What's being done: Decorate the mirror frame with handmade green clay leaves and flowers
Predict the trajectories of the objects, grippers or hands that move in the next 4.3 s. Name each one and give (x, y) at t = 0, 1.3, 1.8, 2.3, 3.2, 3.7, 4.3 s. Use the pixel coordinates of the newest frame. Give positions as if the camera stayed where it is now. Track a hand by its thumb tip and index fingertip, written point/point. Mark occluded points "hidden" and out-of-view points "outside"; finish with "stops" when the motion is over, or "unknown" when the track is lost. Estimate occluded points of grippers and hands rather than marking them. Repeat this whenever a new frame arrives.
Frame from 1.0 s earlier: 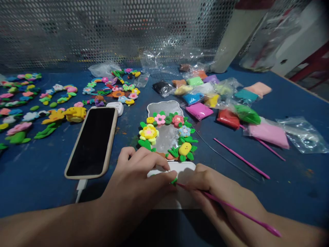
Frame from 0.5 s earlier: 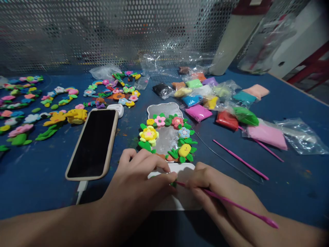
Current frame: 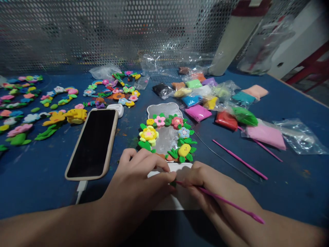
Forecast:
pink plastic sculpting knife: (220, 199) (225, 188) (220, 195) (237, 171) (232, 192) (234, 211) (230, 212)
left hand: (170, 179)/(175, 183) (171, 180)/(175, 182) (168, 177)/(174, 182) (170, 179)/(182, 175) (168, 179)/(175, 180) (176, 182)/(174, 178) (175, 182)/(177, 181)
right hand: (194, 189)/(197, 207) (196, 183)/(198, 198) (193, 185)/(190, 201) (207, 169)/(206, 184) (201, 186)/(188, 187) (203, 191)/(192, 200) (201, 192)/(187, 196)

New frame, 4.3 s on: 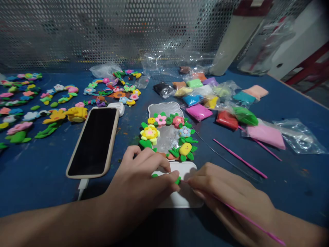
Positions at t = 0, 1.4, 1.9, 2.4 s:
pink plastic sculpting knife: (232, 209) (229, 211) (234, 211) (229, 177)
left hand: (177, 180)/(179, 180) (177, 183)/(177, 180) (173, 179)/(176, 183) (175, 185)/(172, 179)
right hand: (203, 190)/(189, 194) (199, 190)/(184, 196) (202, 187)/(188, 194) (238, 193)/(213, 173)

